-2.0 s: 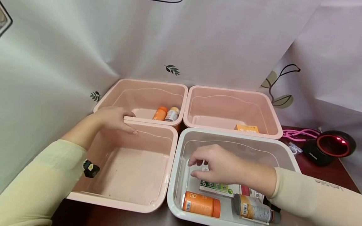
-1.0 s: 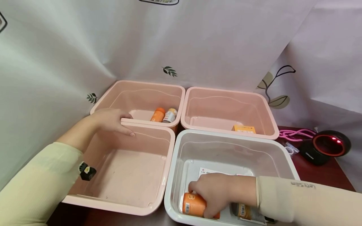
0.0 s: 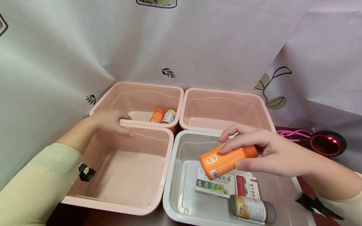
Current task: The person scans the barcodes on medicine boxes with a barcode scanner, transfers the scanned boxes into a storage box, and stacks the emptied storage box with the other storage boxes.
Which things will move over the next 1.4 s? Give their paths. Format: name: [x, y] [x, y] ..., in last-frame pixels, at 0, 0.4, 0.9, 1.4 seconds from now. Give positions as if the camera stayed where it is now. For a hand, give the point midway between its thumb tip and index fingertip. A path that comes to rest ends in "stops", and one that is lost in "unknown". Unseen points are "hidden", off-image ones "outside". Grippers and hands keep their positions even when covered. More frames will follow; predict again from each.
orange medicine bottle: [227, 159] [259, 151] [310, 146] [318, 158]
right hand: [229, 162] [257, 156] [308, 146] [318, 157]

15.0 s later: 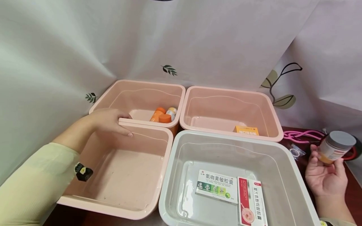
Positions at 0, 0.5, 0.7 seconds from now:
gray bottle with white and yellow label: [336, 147] [328, 140] hidden
right hand: [336, 153] [333, 144] unknown

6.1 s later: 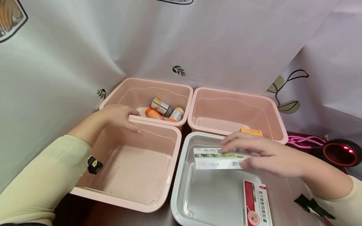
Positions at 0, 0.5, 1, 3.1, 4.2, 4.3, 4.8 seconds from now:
white and green medicine box: [222, 159] [272, 135] [332, 137] [304, 111] [213, 117] stops
right hand: [232, 160] [292, 136] [339, 141] [307, 113] [273, 103] [272, 106] [263, 157]

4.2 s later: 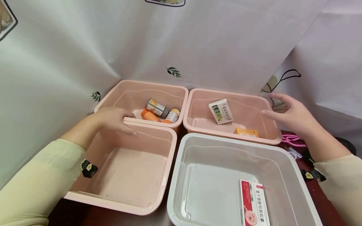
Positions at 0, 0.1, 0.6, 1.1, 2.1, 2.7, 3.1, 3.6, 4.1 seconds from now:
white and red medicine box: [254, 203] [254, 203] [254, 203] [254, 203] [249, 204] [249, 204] [246, 205] [258, 171] [287, 155]
right hand: [266, 102] [266, 106] [257, 156] [238, 190] [240, 195] [243, 193] [241, 195] [267, 170] [308, 155]

